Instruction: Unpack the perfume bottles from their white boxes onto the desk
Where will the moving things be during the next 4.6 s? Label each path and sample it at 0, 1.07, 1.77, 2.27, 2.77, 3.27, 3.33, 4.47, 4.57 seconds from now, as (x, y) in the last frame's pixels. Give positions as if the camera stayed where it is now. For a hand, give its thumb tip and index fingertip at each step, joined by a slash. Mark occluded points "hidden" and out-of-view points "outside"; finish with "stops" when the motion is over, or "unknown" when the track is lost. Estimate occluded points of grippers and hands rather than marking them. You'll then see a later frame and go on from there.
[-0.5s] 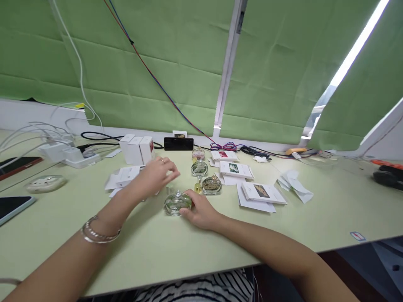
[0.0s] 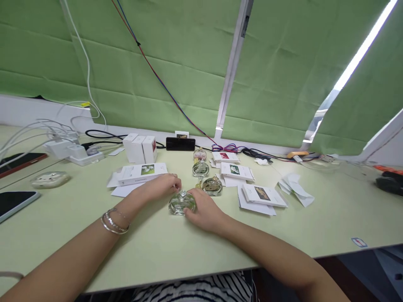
green glass perfume bottle: (181, 203) (184, 165) (179, 156) stops
flattened white box with green picture: (142, 172) (142, 172) (142, 172) (117, 178) (121, 178) (143, 170) (145, 169) (150, 167) (150, 167)
white cardboard insert: (126, 190) (126, 190) (126, 190) (125, 195) (133, 190) (147, 182) stops
white box with pink flower picture: (150, 149) (150, 149) (150, 149) (150, 149) (152, 150) (185, 192) (188, 202) (193, 209) (191, 211)
left hand: (176, 187)/(180, 190) (163, 143)/(161, 142) (112, 174)/(113, 172) (130, 201)/(149, 174) (136, 198)/(150, 179) (145, 175)/(152, 167) (143, 175)/(153, 167) (187, 196)/(190, 195) (187, 192)/(188, 198)
right hand: (185, 211)/(184, 201) (187, 170)/(187, 160) (176, 151)/(180, 149) (153, 147)/(150, 130) (145, 150)/(154, 131) (174, 206)/(182, 162) (177, 216)/(184, 169) (189, 233)/(193, 190) (189, 236)/(191, 192)

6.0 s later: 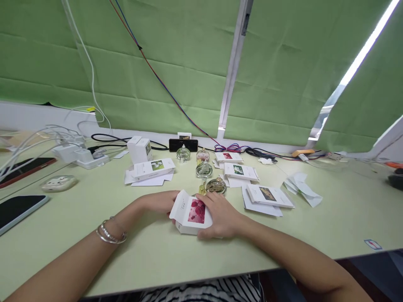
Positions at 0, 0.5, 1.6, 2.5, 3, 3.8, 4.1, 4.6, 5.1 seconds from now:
white box with pink flower picture: (193, 213) (196, 215) (234, 213) (234, 213) (234, 213) (226, 215) (232, 209) (199, 176) (173, 217)
pink glass perfume bottle: hidden hidden (183, 217) (153, 207) (146, 205) (127, 201) stops
white cardboard insert: hidden (171, 221) (177, 204) (180, 210) (177, 227) (177, 241) (173, 234) (174, 238) (174, 238)
gold bottle cap: hidden hidden hidden (135, 199) (127, 199) (112, 198) (112, 198) (112, 198) hidden
left hand: (185, 216)/(186, 216) (173, 213)/(185, 204) (173, 196)/(175, 197) (129, 203)/(138, 200) unknown
right hand: (196, 241)/(195, 195) (203, 243)/(198, 199) (198, 222)/(190, 204) (204, 203)/(197, 199) (205, 201)/(199, 199) (235, 246)/(221, 202) (233, 230)/(225, 189) (201, 160)/(199, 162) (191, 227)/(177, 209)

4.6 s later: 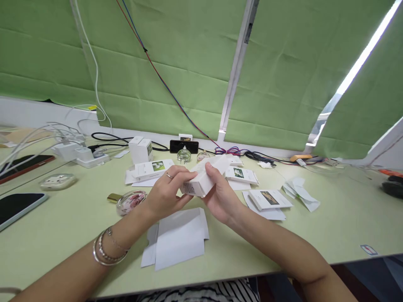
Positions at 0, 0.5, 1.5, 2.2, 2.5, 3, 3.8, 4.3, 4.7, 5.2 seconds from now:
white box with pink flower picture: (203, 178) (176, 218) (146, 228) (131, 210) (122, 210) (105, 205) stops
pink glass perfume bottle: (132, 202) (132, 202) (128, 184) (186, 170) (185, 173) (174, 170) (180, 168) stops
white cardboard insert: (178, 238) (178, 238) (145, 234) (154, 201) (152, 200) (146, 203) stops
gold bottle cap: (114, 198) hidden hidden hidden hidden hidden hidden (180, 179) stops
left hand: (192, 186)/(198, 176) (116, 163)/(136, 158) (130, 187)/(137, 171) (184, 174)/(192, 177) (179, 178)/(189, 184) (181, 172)/(179, 159) (182, 169)/(182, 163) stops
right hand: (205, 162)/(202, 164) (194, 228)/(180, 210) (150, 249)/(141, 235) (124, 226)/(118, 217) (124, 228)/(119, 219) (177, 161)/(172, 153) (180, 160)/(179, 158) (182, 184)/(180, 179) (178, 158)/(181, 156) (181, 159)/(179, 158)

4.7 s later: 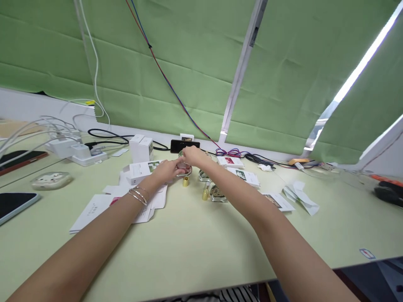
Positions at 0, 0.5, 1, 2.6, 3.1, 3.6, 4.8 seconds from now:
left hand: (184, 170)/(184, 161) (183, 170)/(183, 162) (186, 171)/(184, 165) (186, 170)/(184, 162) (186, 169)/(184, 164) (193, 152)/(192, 145) (204, 156)/(206, 156)
right hand: (182, 158)/(185, 156) (184, 159)/(182, 158) (194, 116)/(200, 132) (182, 157)/(187, 160) unknown

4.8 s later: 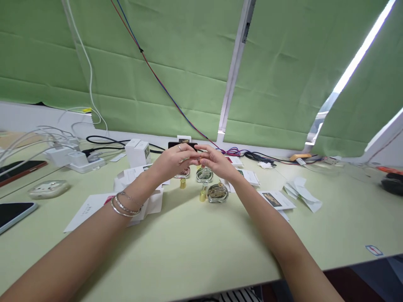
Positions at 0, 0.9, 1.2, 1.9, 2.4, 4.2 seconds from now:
left hand: (197, 159)/(200, 158) (197, 156)/(198, 156) (198, 157)/(197, 156) (199, 160)/(199, 159) (197, 157)/(198, 155) (175, 182)/(180, 175)
right hand: (199, 161)/(193, 149) (195, 161)/(201, 152) (198, 160)/(202, 153) (201, 160)/(210, 157) (201, 156)/(201, 153) (187, 179)/(183, 176)

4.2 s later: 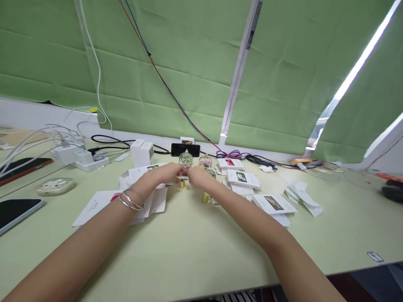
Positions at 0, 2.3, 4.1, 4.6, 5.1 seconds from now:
white box with pink flower picture: (111, 202) (133, 174) (142, 171) stops
white cardboard insert: (153, 204) (126, 185) (154, 180) stops
white box with yellow-green picture: (146, 154) (128, 131) (183, 210) (198, 218) (200, 218)
white box with white flower picture: (136, 153) (112, 131) (114, 194) stops
left hand: (179, 182)/(184, 176) (138, 121)/(123, 108) (183, 223)/(194, 187) (180, 223)/(192, 192) (194, 200)/(188, 212)
right hand: (190, 179)/(187, 177) (128, 191)/(137, 170) (170, 248)/(189, 189) (200, 251)/(201, 196) (198, 247)/(204, 197)

